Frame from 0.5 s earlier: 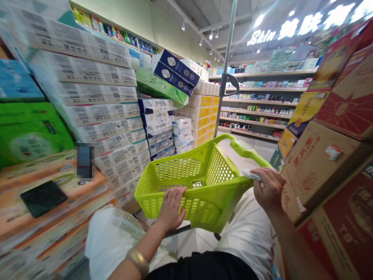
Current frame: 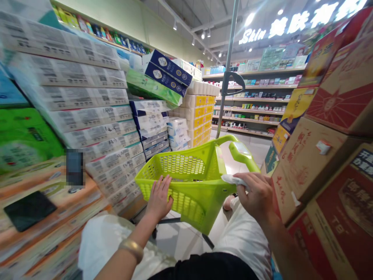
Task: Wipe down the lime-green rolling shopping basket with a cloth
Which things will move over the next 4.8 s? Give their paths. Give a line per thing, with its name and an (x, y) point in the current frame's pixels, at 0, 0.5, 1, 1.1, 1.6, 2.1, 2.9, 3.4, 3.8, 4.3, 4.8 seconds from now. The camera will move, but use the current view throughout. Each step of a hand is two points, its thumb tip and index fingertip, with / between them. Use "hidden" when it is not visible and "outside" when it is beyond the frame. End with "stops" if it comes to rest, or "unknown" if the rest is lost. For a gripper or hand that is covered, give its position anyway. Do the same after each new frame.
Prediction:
lime-green rolling shopping basket: (192, 177) (191, 170) (193, 164) (193, 164) (190, 165) (183, 165) (183, 164) (186, 164) (190, 165) stops
white cloth: (233, 180) (223, 195) (218, 180) (216, 179) (210, 164) (200, 160) (191, 165) (200, 163) (199, 176) (197, 181) (200, 180)
left hand: (168, 195)/(171, 178) (188, 200)/(191, 178) (215, 198)/(215, 178) (211, 193)/(210, 176) (201, 183)/(198, 180) (195, 185)/(189, 186) (194, 188)/(189, 186) (195, 192)/(188, 190) (196, 197)/(190, 194) (190, 195)/(185, 192) (191, 195)/(186, 192)
right hand: (241, 183)/(234, 179) (234, 195)/(225, 190) (227, 188)/(218, 180) (225, 184)/(216, 178) (219, 172)/(210, 167) (203, 156)/(201, 162) (194, 163)/(191, 165) (207, 165)/(201, 164) (202, 176)/(200, 177) (198, 182)/(193, 179) (204, 180)/(199, 177)

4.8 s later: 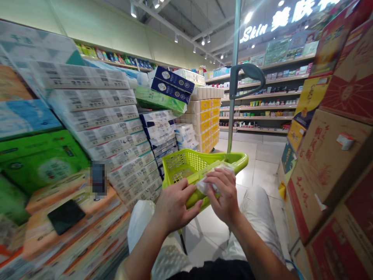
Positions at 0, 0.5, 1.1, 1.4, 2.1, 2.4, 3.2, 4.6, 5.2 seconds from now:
lime-green rolling shopping basket: (197, 171) (197, 172) (197, 170) (197, 170) (195, 170) (196, 170) (198, 168) (196, 166) (193, 152)
white cloth: (207, 185) (212, 179) (204, 181) (211, 170) (212, 170) (208, 174) (220, 169) (203, 164) (201, 158)
left hand: (199, 200)/(194, 197) (199, 201)/(193, 198) (200, 202)/(193, 200) (200, 202)/(194, 198) (199, 202)/(194, 198) (197, 202)/(194, 198) (194, 196)/(192, 194) (182, 173)/(181, 177) (178, 167)/(179, 170)
right hand: (210, 184)/(205, 182) (216, 180)/(212, 177) (209, 180)/(204, 177) (212, 168)/(210, 168) (214, 167)/(211, 168) (211, 172)/(207, 171) (224, 170)/(219, 168) (207, 163)/(204, 162) (205, 158)/(203, 155)

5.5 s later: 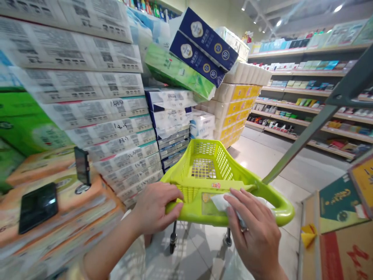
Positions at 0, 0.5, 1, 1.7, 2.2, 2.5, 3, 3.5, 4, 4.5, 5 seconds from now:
lime-green rolling shopping basket: (207, 177) (199, 177) (197, 180) (212, 198) (209, 207) (210, 207) (219, 233) (218, 246) outside outside (219, 261)
white cloth: (222, 202) (222, 204) (214, 202) (251, 194) (242, 214) (231, 220) (223, 270) (230, 221) (233, 219) (222, 235) (206, 236)
left hand: (181, 204)/(182, 204) (182, 207)/(179, 211) (175, 202)/(175, 202) (186, 207)/(176, 208) (162, 202)/(159, 204) (152, 188)/(160, 184) (198, 231)/(209, 197) (216, 226)/(218, 181) (206, 235)/(204, 179) (194, 227)/(199, 176) (193, 233)/(203, 188)
right hand: (231, 209)/(225, 198) (232, 211)/(225, 201) (223, 209)/(217, 199) (261, 199)/(253, 198) (250, 220)/(245, 222) (238, 222)/(241, 234) outside/(228, 258) (240, 201)/(228, 202) (251, 201)/(236, 180) (224, 229)/(217, 202) (209, 217)/(199, 236)

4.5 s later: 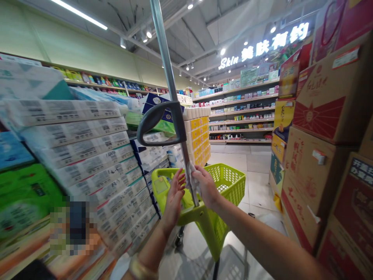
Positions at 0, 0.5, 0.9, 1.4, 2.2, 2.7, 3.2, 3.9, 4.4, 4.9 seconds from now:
lime-green rolling shopping basket: (203, 201) (202, 201) (199, 201) (193, 209) (193, 211) (200, 202) (201, 197) (199, 194) stops
white cloth: (193, 177) (193, 193) (185, 155) (147, 102) (164, 115) (184, 183) (196, 205) (200, 204) (196, 207) (190, 205)
left hand: (185, 187)/(181, 169) (186, 195)/(185, 176) (174, 177)/(160, 151) (165, 166)/(150, 136) (164, 169)/(151, 139) (169, 181)/(156, 148) (188, 205)/(187, 186) (185, 209)/(185, 193) (182, 210)/(182, 195) (183, 209)/(180, 193)
right hand: (191, 171)/(189, 169) (191, 184)/(190, 195) (188, 151)/(185, 146) (158, 114)/(146, 95) (173, 119)/(170, 97) (184, 187)/(183, 171) (200, 209)/(194, 195) (208, 212)/(198, 204) (202, 212)/(192, 207) (195, 211)/(189, 206)

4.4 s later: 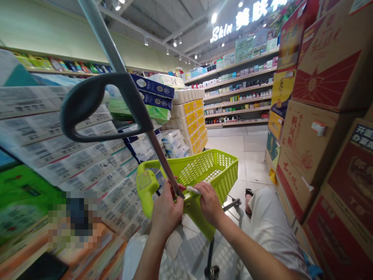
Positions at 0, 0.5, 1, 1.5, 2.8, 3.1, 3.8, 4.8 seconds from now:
white cloth: (194, 191) (188, 189) (186, 194) (192, 197) (189, 195) (182, 195) (192, 187) (189, 192)
left hand: (179, 195)/(177, 181) (181, 194)/(175, 180) (184, 194)/(166, 180) (184, 194)/(167, 180) (176, 196)/(167, 187) (175, 196)/(165, 187) (173, 198)/(171, 187) (169, 200)/(168, 195)
right hand: (200, 195)/(190, 191) (193, 194)/(186, 190) (189, 206)/(186, 184) (185, 204)/(184, 188) (196, 201)/(189, 193) (189, 207)/(177, 196) (200, 197)/(191, 184) (195, 197)/(188, 194)

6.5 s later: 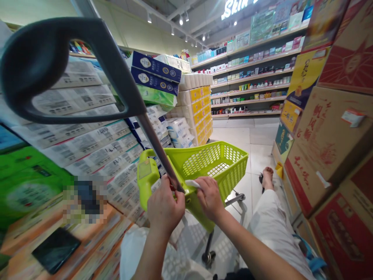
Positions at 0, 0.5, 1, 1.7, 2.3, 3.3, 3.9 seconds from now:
white cloth: (192, 184) (198, 180) (194, 187) (207, 182) (200, 187) (201, 185) (198, 189)
left hand: (174, 190)/(174, 183) (174, 188)/(169, 187) (170, 188)/(164, 183) (192, 202)/(192, 180) (191, 205)/(192, 184) (191, 206)/(195, 189) (191, 206)/(194, 191)
right hand: (198, 189)/(191, 184) (204, 185)/(197, 181) (200, 191)/(194, 187) (212, 189)/(207, 182) (206, 194)/(199, 187) (208, 192)/(201, 185) (204, 197)/(196, 189)

